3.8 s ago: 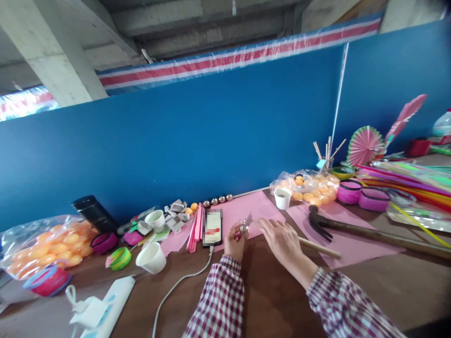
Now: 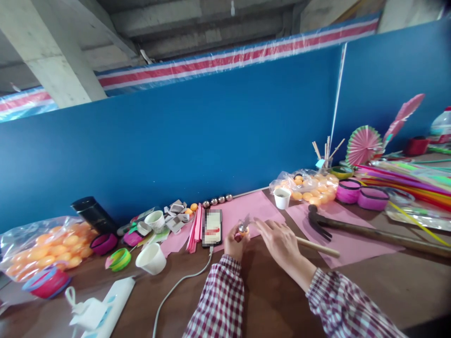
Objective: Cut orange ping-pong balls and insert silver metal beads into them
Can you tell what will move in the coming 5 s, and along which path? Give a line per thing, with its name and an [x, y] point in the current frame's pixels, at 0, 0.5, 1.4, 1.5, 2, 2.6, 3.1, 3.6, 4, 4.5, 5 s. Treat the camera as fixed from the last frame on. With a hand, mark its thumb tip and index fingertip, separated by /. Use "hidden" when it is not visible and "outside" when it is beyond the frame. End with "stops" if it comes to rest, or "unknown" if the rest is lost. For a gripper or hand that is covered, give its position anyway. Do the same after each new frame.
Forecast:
left hand: [251, 234]/[246, 222] [250, 233]/[244, 225] [252, 235]/[243, 228] [252, 236]/[244, 228] [251, 234]/[243, 227] [248, 233]/[242, 225] [249, 233]/[242, 225] [247, 232]/[240, 226] [246, 230]/[239, 226] [245, 228]/[240, 227] [242, 225]/[239, 223]
right hand: [262, 229]/[255, 217] [262, 229]/[255, 217] [262, 229]/[256, 216] [262, 230]/[255, 217] [262, 229]/[255, 217] [262, 228]/[256, 216] [262, 229]/[255, 217] [268, 226]/[260, 213] [273, 227]/[261, 217] [276, 230]/[265, 223] [274, 231]/[262, 224]

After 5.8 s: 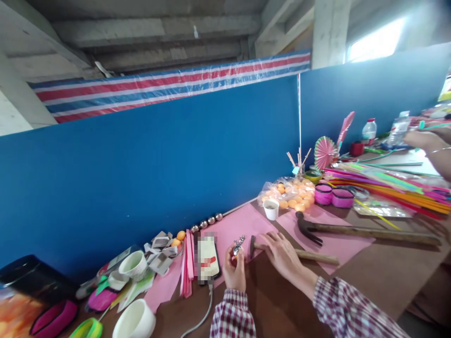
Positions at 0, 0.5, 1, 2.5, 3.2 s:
white paper cup for metal studs: [271, 209] [271, 208] [271, 207] hidden [242, 227]
left hand: [241, 250]/[236, 245] [235, 249]/[234, 247] [235, 249]/[234, 247] [230, 249]/[231, 247] [226, 250]/[233, 251]

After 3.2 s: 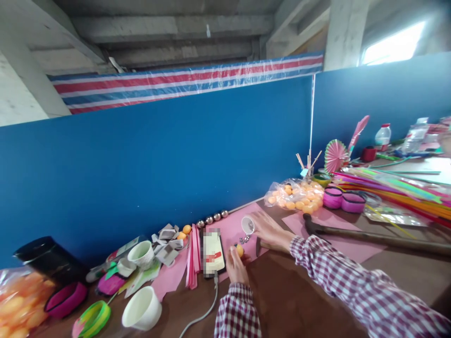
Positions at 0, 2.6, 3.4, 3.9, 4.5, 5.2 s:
white paper cup for metal studs: [249, 224] [276, 206] stops
large black claw hammer: [354, 235] [360, 233] [321, 227] [317, 225] [312, 222] [312, 222]
small hammer with light wooden handle: [261, 246] [261, 246] [261, 246] [261, 246] [296, 258] [310, 253]
right hand: [256, 231]/[246, 219] [343, 234]/[330, 225] [306, 228]/[295, 226] unknown

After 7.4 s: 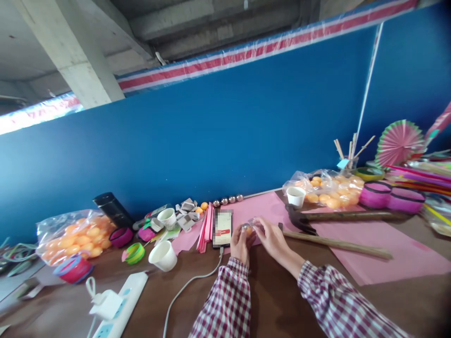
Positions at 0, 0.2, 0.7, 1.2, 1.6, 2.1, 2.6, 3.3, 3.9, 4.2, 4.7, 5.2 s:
right hand: [257, 227]/[253, 224] [256, 225]/[252, 227] [253, 226]/[250, 225] [250, 228]/[250, 229] [250, 228]/[249, 230] [251, 228]/[250, 230] [250, 228]/[250, 231] [250, 229]/[250, 232] [250, 229]/[250, 232] [250, 229]/[250, 233] [250, 230]/[252, 229] [251, 229]/[247, 222]

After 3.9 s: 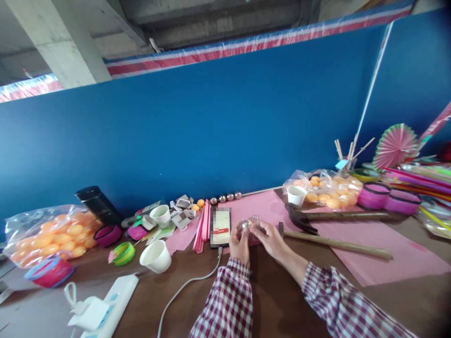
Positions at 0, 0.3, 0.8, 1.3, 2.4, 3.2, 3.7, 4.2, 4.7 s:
right hand: [252, 228]/[251, 231] [252, 228]/[251, 232] [252, 229]/[253, 229] [252, 229]/[248, 221] [253, 226]/[249, 220] stops

